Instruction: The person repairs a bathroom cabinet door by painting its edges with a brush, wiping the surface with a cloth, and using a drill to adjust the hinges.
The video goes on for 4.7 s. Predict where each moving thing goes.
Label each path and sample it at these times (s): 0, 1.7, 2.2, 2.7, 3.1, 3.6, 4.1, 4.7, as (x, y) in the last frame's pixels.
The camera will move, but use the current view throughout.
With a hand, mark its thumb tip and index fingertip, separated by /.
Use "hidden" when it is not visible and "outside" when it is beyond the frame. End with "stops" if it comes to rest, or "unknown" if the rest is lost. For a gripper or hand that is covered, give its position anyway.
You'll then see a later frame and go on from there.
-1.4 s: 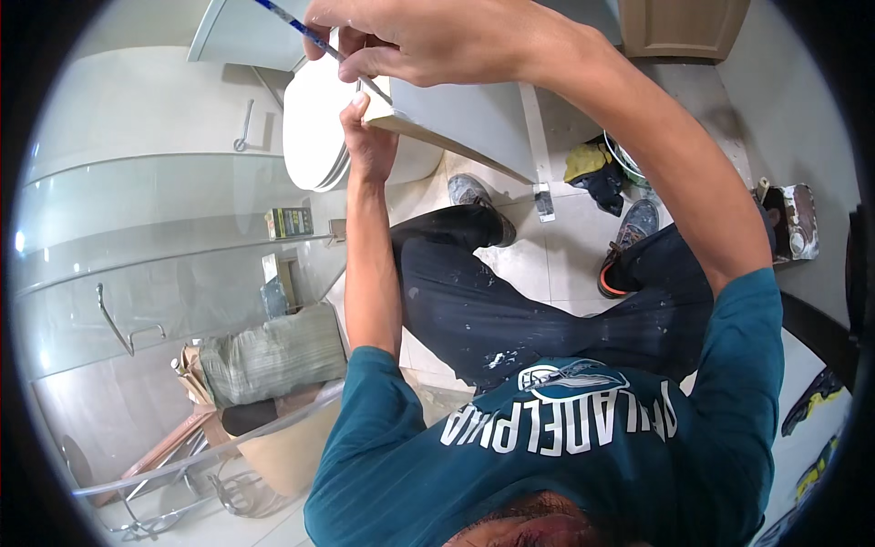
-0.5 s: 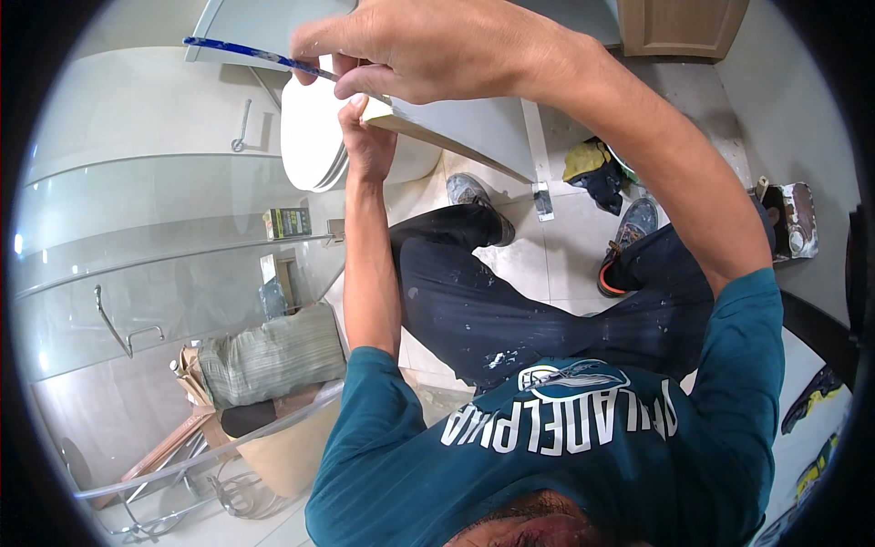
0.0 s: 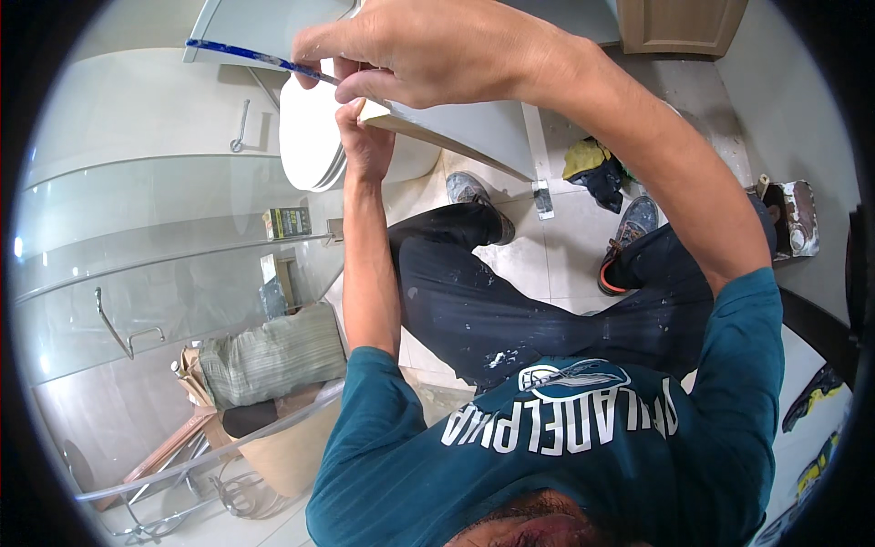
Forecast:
thin blue-handled paintbrush: (298, 68) (309, 37) (333, 28) (328, 32) (332, 27) (349, 20) (385, 36) (351, 18)
right hand: (343, 78)/(331, 67) (360, 61)/(336, 41) (359, 40)/(339, 20) (367, 48)/(353, 30) (359, 40)/(348, 26) (363, 26)/(356, 11) (367, 8)/outside (347, 23)/(353, 3)

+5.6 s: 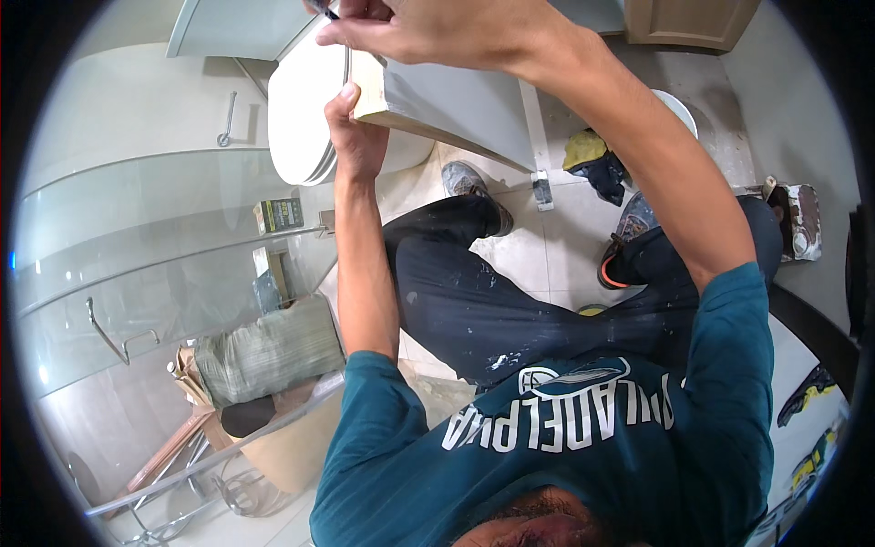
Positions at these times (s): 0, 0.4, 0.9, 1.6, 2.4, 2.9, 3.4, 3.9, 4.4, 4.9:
thin blue-handled paintbrush: (331, 15) (319, 24) (313, 43) (424, 82) (372, 2) (364, 19) outside (369, 11) (373, 8) outside
right hand: (330, 19)/outside (336, 36)/(331, 15) (330, 48)/(325, 24) (428, 105)/(403, 83) outside outside outside outside outside outside

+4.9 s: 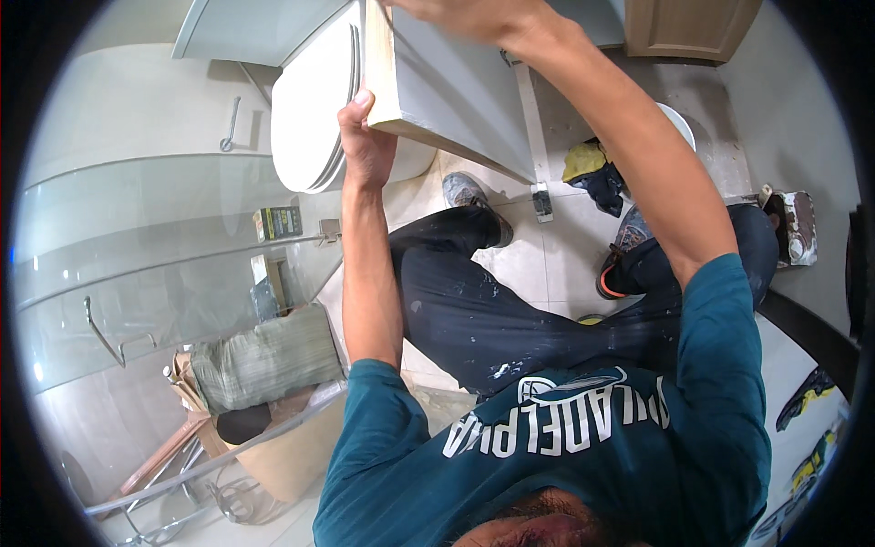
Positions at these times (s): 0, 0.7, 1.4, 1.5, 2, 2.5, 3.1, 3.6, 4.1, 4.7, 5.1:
thin blue-handled paintbrush: (386, 10) hidden hidden hidden hidden hidden hidden hidden (680, 102) (676, 156) (678, 152)
left hand: (359, 92)/(387, 67) (358, 94)/(387, 68) (358, 93)/(388, 68) (357, 92)/(387, 67) (357, 92)/(388, 67) (360, 91)/(391, 66) (359, 90)/(391, 66) (342, 84)/(380, 65) (361, 60)/(391, 52) (361, 69)/(409, 42) (361, 68)/(403, 43)
right hand: outside outside outside outside outside outside outside outside (676, 107)/(676, 102) (679, 157)/(674, 154) (680, 150)/(677, 146)

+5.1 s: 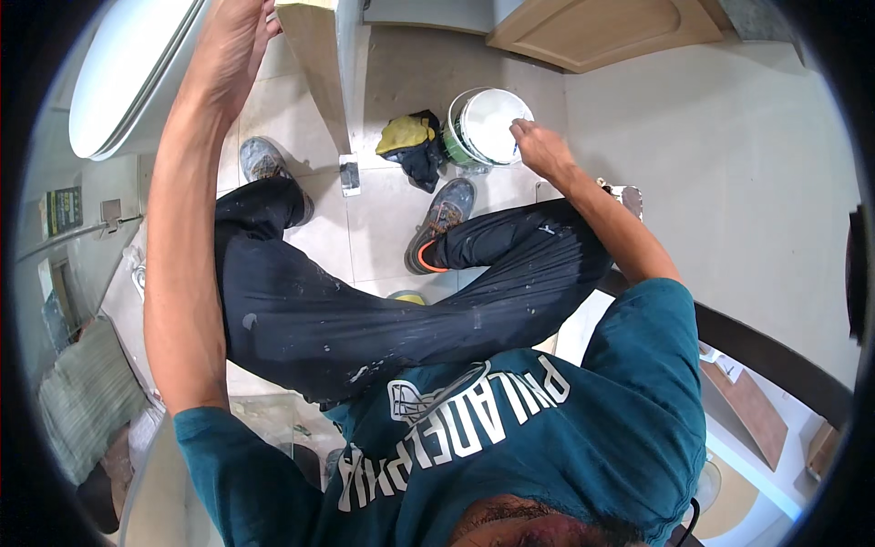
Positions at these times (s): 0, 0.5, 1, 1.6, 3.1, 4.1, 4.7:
thin blue-handled paintbrush: (520, 139) (521, 140) (517, 140) (534, 107) (551, 87) hidden hidden
right hand: (523, 138)/(520, 134) (526, 138)/(525, 135) (520, 138)/(517, 132) (536, 111)/(530, 105) (544, 89)/(546, 84) unknown

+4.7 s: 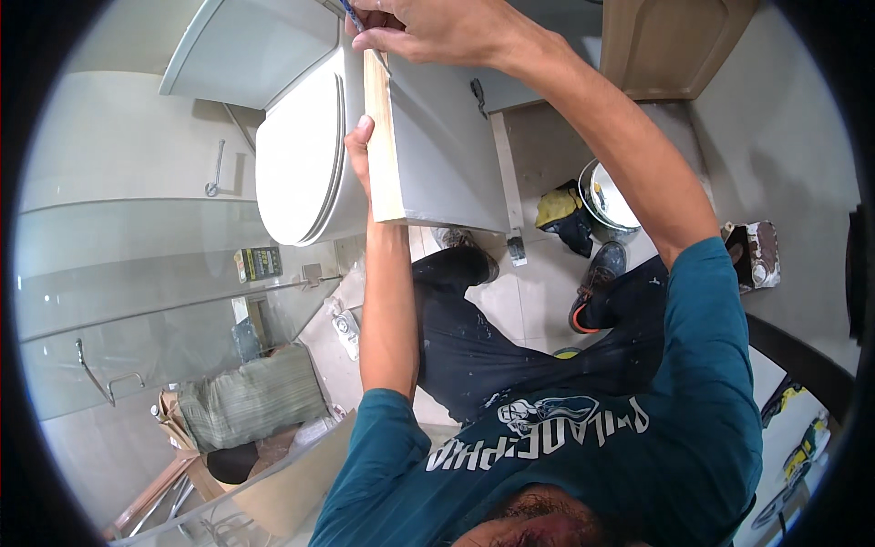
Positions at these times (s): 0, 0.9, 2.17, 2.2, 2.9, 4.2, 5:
thin blue-handled paintbrush: (357, 21) (365, 18) (659, 130) (662, 130) hidden hidden outside
right hand: (368, 34)/(381, 22) (369, 29)/(379, 16) (654, 133)/(656, 136) (653, 134)/(654, 137) outside outside outside

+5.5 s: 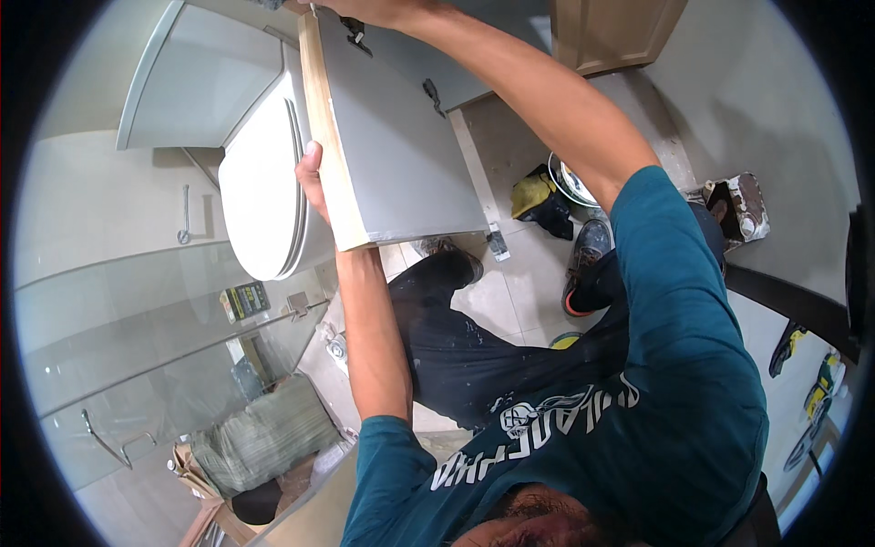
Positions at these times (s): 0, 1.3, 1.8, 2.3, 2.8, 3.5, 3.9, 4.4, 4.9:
right hand: outside (311, 1)/outside outside outside (310, 4)/outside (305, 5)/outside (303, 7)/outside (306, 15)/(322, 5) (304, 15)/(324, 7)

